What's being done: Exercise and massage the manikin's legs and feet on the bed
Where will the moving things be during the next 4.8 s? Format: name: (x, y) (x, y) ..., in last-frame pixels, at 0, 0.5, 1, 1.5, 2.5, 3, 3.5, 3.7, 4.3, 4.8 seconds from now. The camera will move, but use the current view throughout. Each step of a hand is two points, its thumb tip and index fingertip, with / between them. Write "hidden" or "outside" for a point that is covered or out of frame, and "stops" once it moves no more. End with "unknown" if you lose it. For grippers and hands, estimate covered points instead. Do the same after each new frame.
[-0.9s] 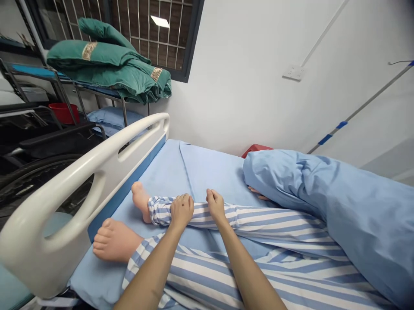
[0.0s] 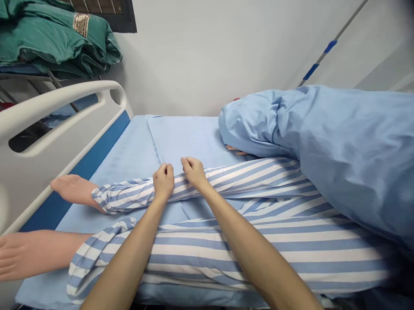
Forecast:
left hand: (170, 166)/(169, 177) (188, 160)/(190, 168) (195, 156)/(197, 164) (213, 160)/(215, 169) (229, 155)/(231, 164) (241, 156)/(242, 165) (165, 160)/(167, 170) (135, 167)/(137, 178) (137, 178)/(140, 183) (132, 180)/(136, 181)
right hand: (180, 158)/(185, 169) (192, 153)/(194, 163) (204, 159)/(208, 166) (222, 152)/(227, 161) (237, 151)/(242, 160) (263, 144)/(263, 153) (260, 150)/(258, 157) (259, 151)/(258, 157) (221, 155)/(224, 159) (129, 175)/(136, 184)

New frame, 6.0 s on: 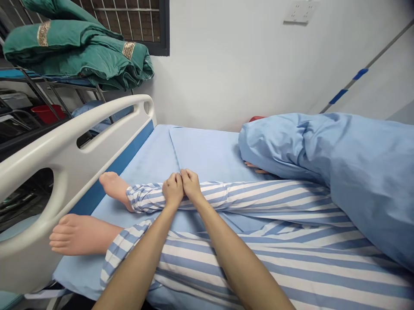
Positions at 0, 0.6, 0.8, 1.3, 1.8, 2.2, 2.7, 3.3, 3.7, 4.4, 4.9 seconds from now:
left hand: (177, 174)/(180, 183) (185, 174)/(186, 182) (191, 172)/(194, 180) (196, 176)/(197, 182) (208, 174)/(210, 181) (214, 171)/(216, 179) (223, 174)/(225, 182) (253, 173)/(254, 185) (259, 169)/(259, 180) (249, 175)/(249, 186) (169, 182)/(169, 190)
right hand: (181, 169)/(184, 180) (191, 172)/(194, 183) (199, 168)/(199, 179) (204, 169)/(207, 179) (214, 165)/(217, 175) (221, 169)/(224, 179) (230, 167)/(235, 176) (258, 164)/(261, 174) (260, 167)/(262, 177) (280, 167)/(277, 176) (275, 170)/(275, 177)

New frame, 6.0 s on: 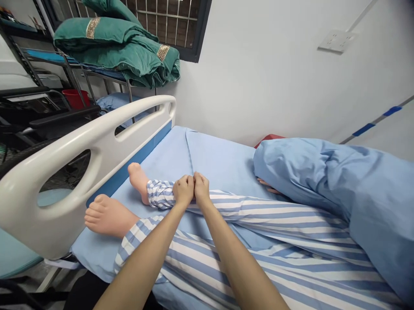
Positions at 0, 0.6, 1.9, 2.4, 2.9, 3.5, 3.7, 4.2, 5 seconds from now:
left hand: (189, 177)/(192, 186) (200, 176)/(202, 185) (222, 181)/(223, 191) (236, 185)/(237, 194) (264, 185)/(263, 195) (281, 195)/(280, 204) (284, 198)/(281, 206) (210, 208)/(202, 224) (167, 223)/(170, 226)
right hand: (195, 173)/(196, 182) (209, 176)/(210, 186) (236, 183)/(239, 195) (248, 181)/(251, 191) (278, 184)/(279, 195) (307, 188)/(298, 195) (308, 193)/(298, 199) (296, 195)/(290, 200) (168, 219)/(175, 235)

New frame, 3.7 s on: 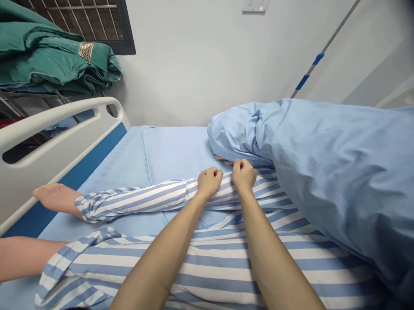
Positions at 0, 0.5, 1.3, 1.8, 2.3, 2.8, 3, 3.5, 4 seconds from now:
left hand: (219, 170)/(218, 179) (126, 210)/(118, 230) (95, 239)/(106, 239) (77, 233)/(85, 243) (98, 229)/(103, 239) (97, 233)/(96, 253) (114, 234)/(118, 248) (123, 236)/(123, 253) (139, 233)/(143, 247)
right hand: (239, 159)/(234, 167) (233, 163)/(230, 170) (71, 240)/(86, 253) (76, 235)/(82, 248) (75, 236)/(85, 252) (107, 238)/(116, 253) (111, 234)/(118, 248) (125, 237)/(133, 253) (134, 236)/(140, 251)

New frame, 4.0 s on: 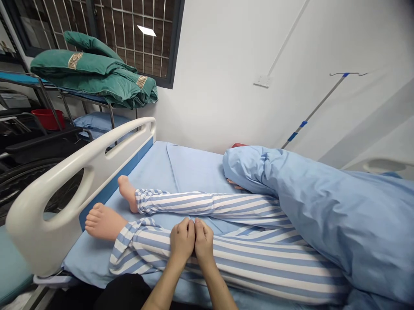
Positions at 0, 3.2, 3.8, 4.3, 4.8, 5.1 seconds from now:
left hand: (190, 223)/(192, 233) (208, 233)/(208, 242) (232, 234)/(234, 246) (237, 238)/(239, 250) (248, 240)/(250, 255) (259, 240)/(261, 255)
right hand: (197, 220)/(196, 233) (231, 244)/(230, 263) (242, 234)/(241, 246) (250, 240)/(252, 255) (264, 242)/(269, 257) (265, 243)/(268, 256)

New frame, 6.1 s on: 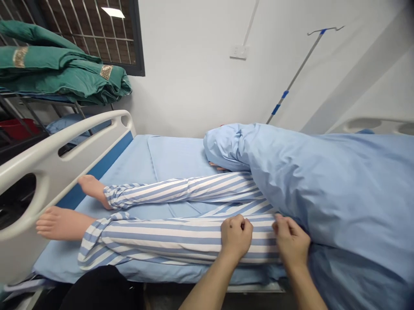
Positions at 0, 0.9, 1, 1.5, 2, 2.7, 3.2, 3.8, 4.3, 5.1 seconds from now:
left hand: (244, 220)/(247, 232) (124, 210)/(120, 220) (125, 210)/(121, 220) (123, 210)/(126, 217) (128, 204)/(129, 212) (133, 210)/(136, 216) (138, 210)/(138, 220) (143, 210)/(144, 220) (152, 208)/(151, 220) (155, 208)/(152, 220)
right hand: (274, 216)/(274, 229) (272, 219)/(274, 228) (268, 219)/(270, 226) (116, 208)/(124, 221) (130, 203)/(126, 214) (133, 207)/(134, 220) (138, 204)/(142, 216) (146, 210)/(145, 221) (153, 207)/(154, 219) (158, 210)/(160, 222)

